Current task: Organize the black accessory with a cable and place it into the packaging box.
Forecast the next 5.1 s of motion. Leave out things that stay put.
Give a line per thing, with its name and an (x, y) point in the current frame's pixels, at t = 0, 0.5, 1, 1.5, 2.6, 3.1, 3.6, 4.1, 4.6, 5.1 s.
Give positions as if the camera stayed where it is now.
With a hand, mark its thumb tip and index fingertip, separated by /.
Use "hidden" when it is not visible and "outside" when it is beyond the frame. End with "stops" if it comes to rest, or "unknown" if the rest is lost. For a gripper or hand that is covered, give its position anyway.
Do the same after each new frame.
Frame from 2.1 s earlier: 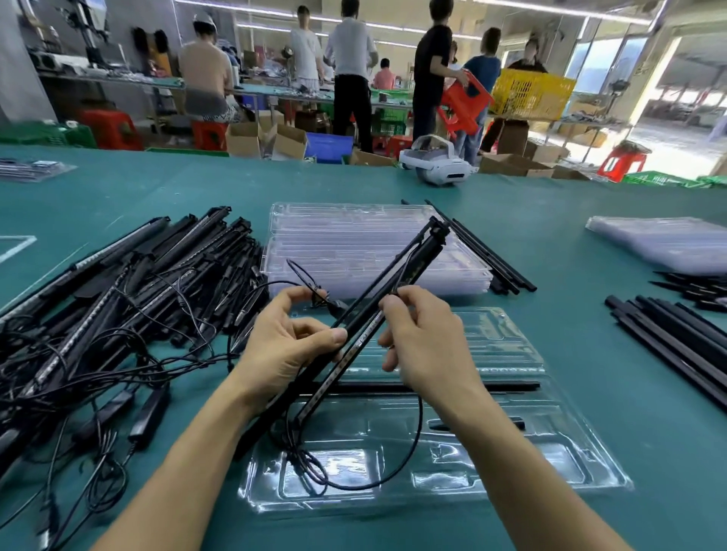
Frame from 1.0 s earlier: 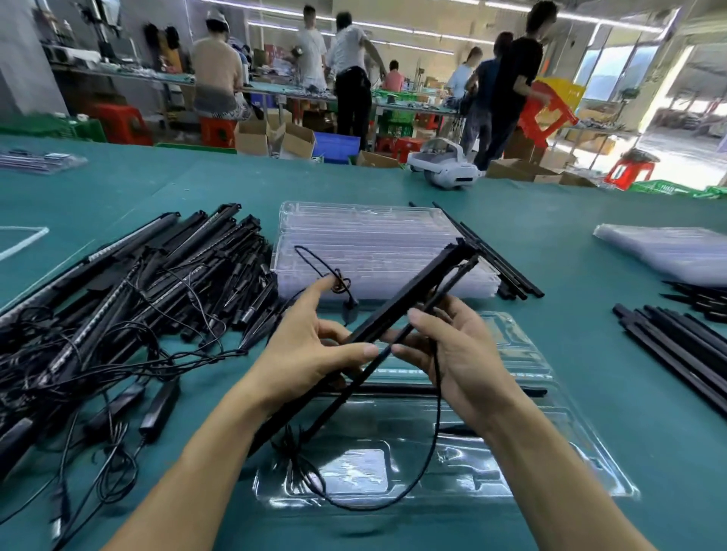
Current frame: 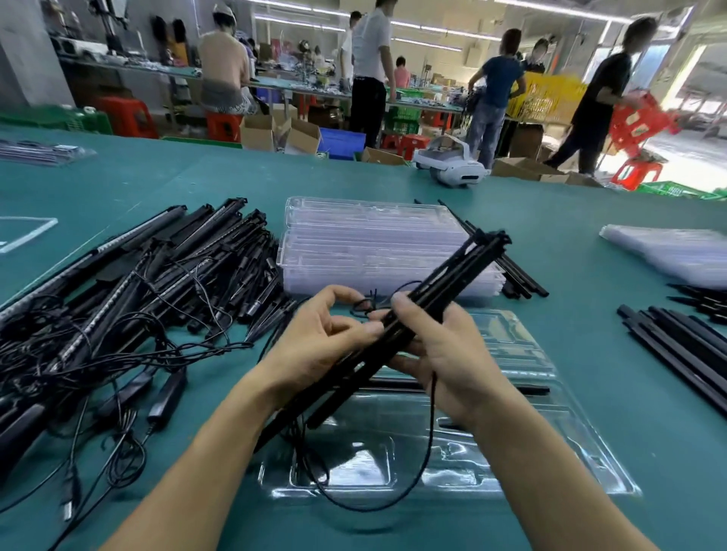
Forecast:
black LED light bar with cable: (384, 339) (637, 354) (549, 273) (428, 384) (425, 397) (427, 394) (432, 396) (424, 399) (413, 400) (403, 401)
left hand: (387, 326)/(365, 304) (319, 249)/(318, 270) (420, 264)/(413, 264) (390, 374)/(377, 357) (388, 422)/(375, 393) (372, 416)/(363, 412) (375, 414)/(350, 422) (378, 407)/(371, 401) (356, 414)/(346, 389) (344, 412)/(334, 388)
right hand: (390, 299)/(388, 307) (571, 271)/(572, 272) (556, 300)/(556, 279) (391, 389)/(373, 351) (453, 419)/(439, 404) (554, 410)/(552, 410) (633, 352)/(629, 359) (480, 417)/(477, 409) (478, 424)/(470, 422) (486, 425)/(461, 414)

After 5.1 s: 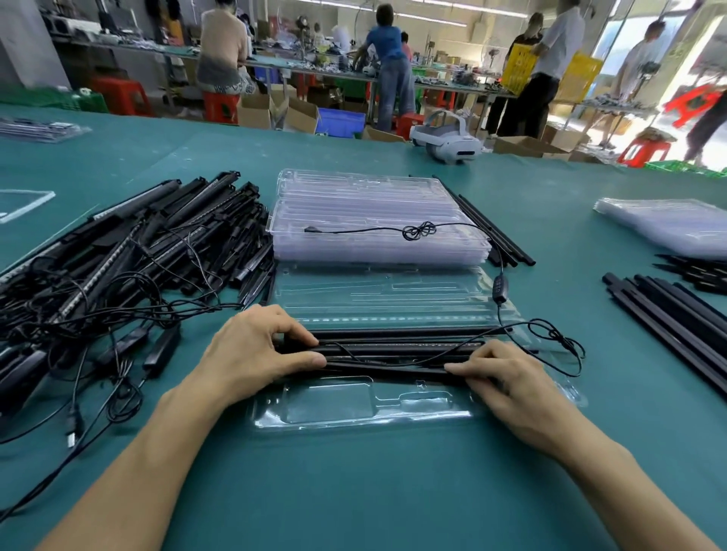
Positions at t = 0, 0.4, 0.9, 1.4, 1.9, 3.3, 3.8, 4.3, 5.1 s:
black LED light bar with cable: (384, 354) (378, 356) (385, 356) (386, 357) (384, 354) (392, 354) (387, 354) (394, 355) (399, 352)
left hand: (325, 361)/(318, 342) (309, 360)/(302, 343) (319, 359)/(306, 348) (322, 370)/(302, 349) (310, 365)/(296, 343) (349, 345)/(331, 268) (346, 326)/(298, 327) (362, 353)/(340, 355) (415, 424)/(414, 393)
right hand: (463, 378)/(440, 367) (481, 367)/(463, 356) (508, 352)/(496, 346) (514, 355)/(493, 346) (550, 354)/(559, 358) (476, 318)/(436, 303) (478, 337)/(463, 332) (441, 386)/(436, 373) (418, 401)/(416, 389)

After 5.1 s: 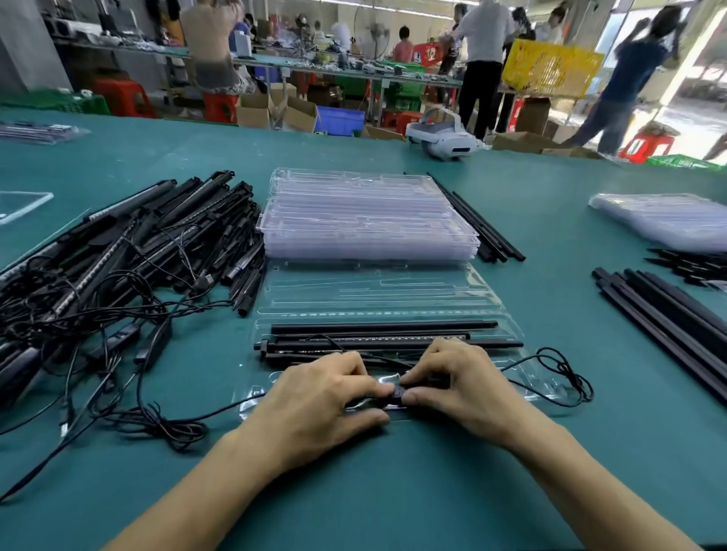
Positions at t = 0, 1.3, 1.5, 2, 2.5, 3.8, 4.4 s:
left hand: (392, 415)/(395, 386) (406, 384)/(388, 383) (423, 359)/(425, 344) (418, 350)/(408, 353) (414, 343)/(403, 349) (425, 348)/(412, 350) (488, 379)/(488, 349)
right hand: (398, 394)/(397, 382) (545, 382)/(543, 383) (550, 351)/(537, 342) (526, 361)/(547, 371) (533, 417)/(521, 376) (506, 359)/(520, 354) (498, 381)/(509, 376)

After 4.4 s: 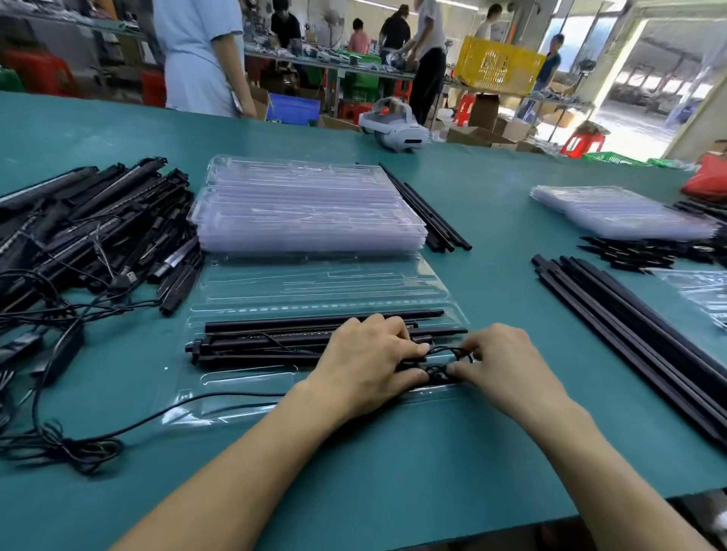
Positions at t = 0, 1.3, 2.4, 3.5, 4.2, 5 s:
black LED light bar with cable: (324, 344) (327, 344) (335, 343) (330, 345) (330, 343) (338, 338)
left hand: (434, 367)/(434, 338) (362, 357)/(351, 352) (346, 358)/(330, 357) (300, 354)/(310, 334) (300, 348)/(303, 322) (302, 344)/(308, 323)
right hand: (445, 368)/(455, 363) (432, 374)/(425, 366) (419, 365)/(430, 374) (422, 368)/(428, 372) (420, 362)/(431, 375) (438, 326)/(428, 326)

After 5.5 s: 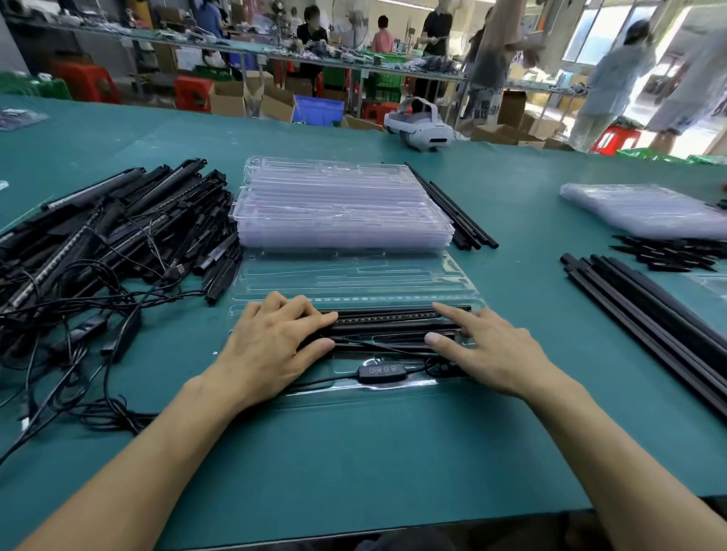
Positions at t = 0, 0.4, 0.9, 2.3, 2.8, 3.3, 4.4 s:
black LED light bar with cable: (369, 327) (369, 328) (366, 330) (357, 331) (359, 331) (362, 331) (373, 355)
clear plastic clamshell box: (363, 324) (363, 324) (363, 324) (363, 324) (363, 324) (363, 324) (373, 343)
left hand: (334, 338)/(337, 312) (332, 334)/(335, 309) (329, 337)/(328, 309) (209, 359)/(181, 386) (192, 300)/(158, 348) (204, 323)/(186, 343) (277, 330)/(245, 303)
right hand: (429, 333)/(431, 301) (420, 334)/(428, 300) (415, 340)/(419, 304) (435, 364)/(464, 345) (443, 370)/(459, 367) (443, 370)/(456, 373) (469, 404)/(485, 412)

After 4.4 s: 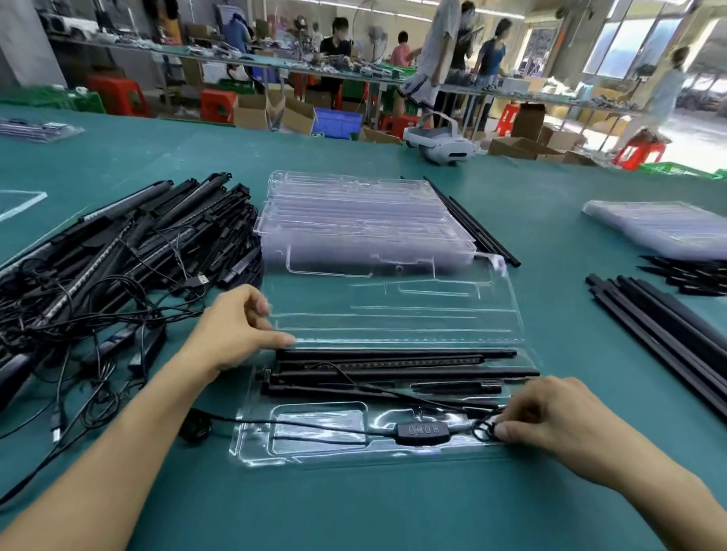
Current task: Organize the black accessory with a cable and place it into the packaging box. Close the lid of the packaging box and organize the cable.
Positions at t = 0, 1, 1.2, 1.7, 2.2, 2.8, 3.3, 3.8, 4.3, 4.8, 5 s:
black LED light bar with cable: (392, 376) (385, 378) (375, 361) (357, 332) stops
clear plastic clamshell box: (392, 364) (397, 386) (380, 368) (373, 354) (370, 355) (370, 356) (369, 354) (371, 357) (350, 345) (343, 349) (344, 351)
left hand: (297, 347)/(266, 318) (215, 365)/(294, 358) (295, 348)/(299, 347) (368, 401)/(384, 354) (385, 382)/(373, 320) (384, 389)/(372, 308) (384, 387)/(372, 311) (372, 350)/(359, 304) (352, 352)/(349, 301) (458, 386)/(436, 324) (457, 388)/(434, 326)
right hand: (491, 432)/(509, 442) (492, 434)/(487, 406) (468, 414)/(467, 385) (506, 391)/(501, 397) (383, 368)/(404, 352) (382, 372)/(406, 360) (383, 376)/(400, 355) (381, 378)/(393, 351) (497, 368)/(511, 356) (493, 378)/(507, 370) (489, 376)/(501, 351)

